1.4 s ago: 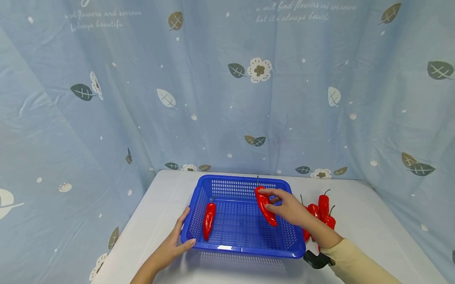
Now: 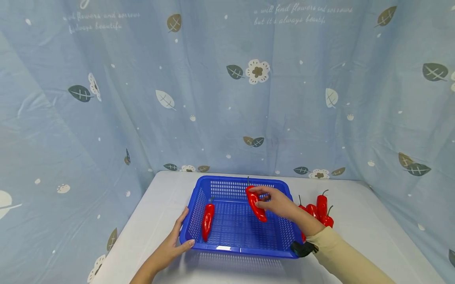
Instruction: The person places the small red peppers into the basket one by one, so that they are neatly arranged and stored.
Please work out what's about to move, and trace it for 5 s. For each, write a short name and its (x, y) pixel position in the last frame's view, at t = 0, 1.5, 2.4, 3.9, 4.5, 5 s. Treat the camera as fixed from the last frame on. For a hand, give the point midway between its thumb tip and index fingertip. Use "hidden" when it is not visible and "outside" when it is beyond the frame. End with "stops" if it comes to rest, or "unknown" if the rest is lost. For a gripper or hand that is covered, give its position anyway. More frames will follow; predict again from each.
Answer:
small red pepper: (255, 204) (242, 209) (229, 218) (222, 223) stops
right hand: (251, 200) (236, 206) (223, 215) (221, 218) (226, 213) (230, 209)

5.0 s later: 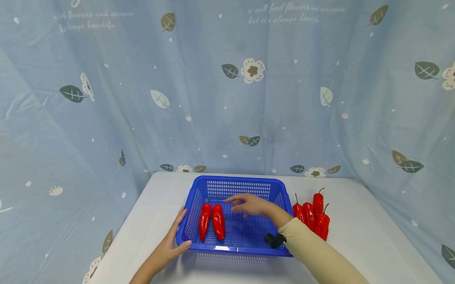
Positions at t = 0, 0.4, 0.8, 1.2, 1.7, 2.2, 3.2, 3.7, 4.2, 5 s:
right hand: (226, 209) (233, 207) (236, 204) (241, 202) (247, 201) (255, 199) (269, 198) (279, 197) (286, 199) (298, 206)

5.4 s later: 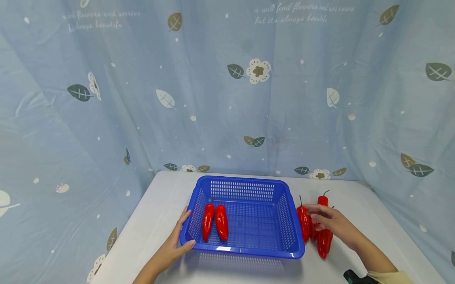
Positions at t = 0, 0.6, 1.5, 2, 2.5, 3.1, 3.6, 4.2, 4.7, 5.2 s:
small red pepper: (325, 238) (325, 238) (326, 242) (328, 239) (328, 238) (329, 239) (330, 240) (328, 236) (323, 235) (317, 232)
right hand: (308, 213) (319, 220) (326, 230) (332, 233) (331, 234) (331, 234) (333, 236) (327, 230) (322, 229) (318, 225)

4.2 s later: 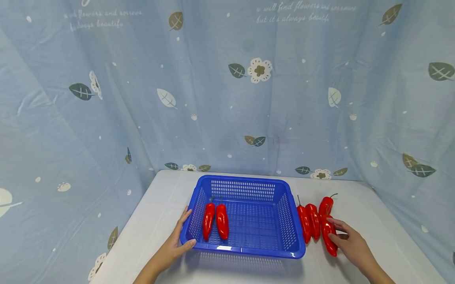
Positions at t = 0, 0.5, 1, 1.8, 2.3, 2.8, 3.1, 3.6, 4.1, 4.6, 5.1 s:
small red pepper: (329, 237) (324, 235) (320, 232) (313, 227) (306, 225) (298, 222) (294, 221) (284, 216) (276, 211) (270, 206) (266, 202)
right hand: (328, 230) (322, 229) (319, 225) (311, 221) (305, 218) (296, 216) (292, 215) (283, 210) (274, 205) (268, 200) (263, 196)

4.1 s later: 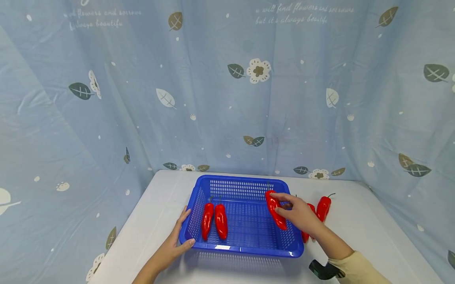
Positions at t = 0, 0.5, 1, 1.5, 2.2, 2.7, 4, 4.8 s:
small red pepper: (275, 211) (269, 205) (264, 202) (260, 202) (252, 204) (246, 207) (238, 216) (232, 224)
right hand: (273, 204) (267, 199) (262, 196) (257, 197) (247, 200) (241, 203) (232, 215) (229, 218)

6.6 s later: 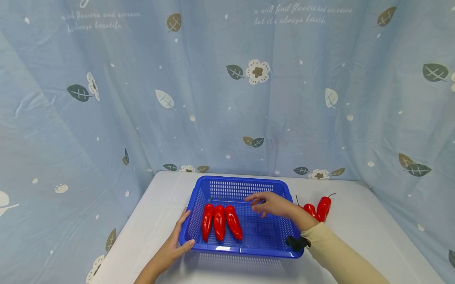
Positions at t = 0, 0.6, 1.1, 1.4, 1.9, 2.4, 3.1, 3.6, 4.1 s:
right hand: (247, 207) (253, 207) (259, 205) (262, 204) (270, 201) (278, 200) (286, 200) (294, 201) (301, 204)

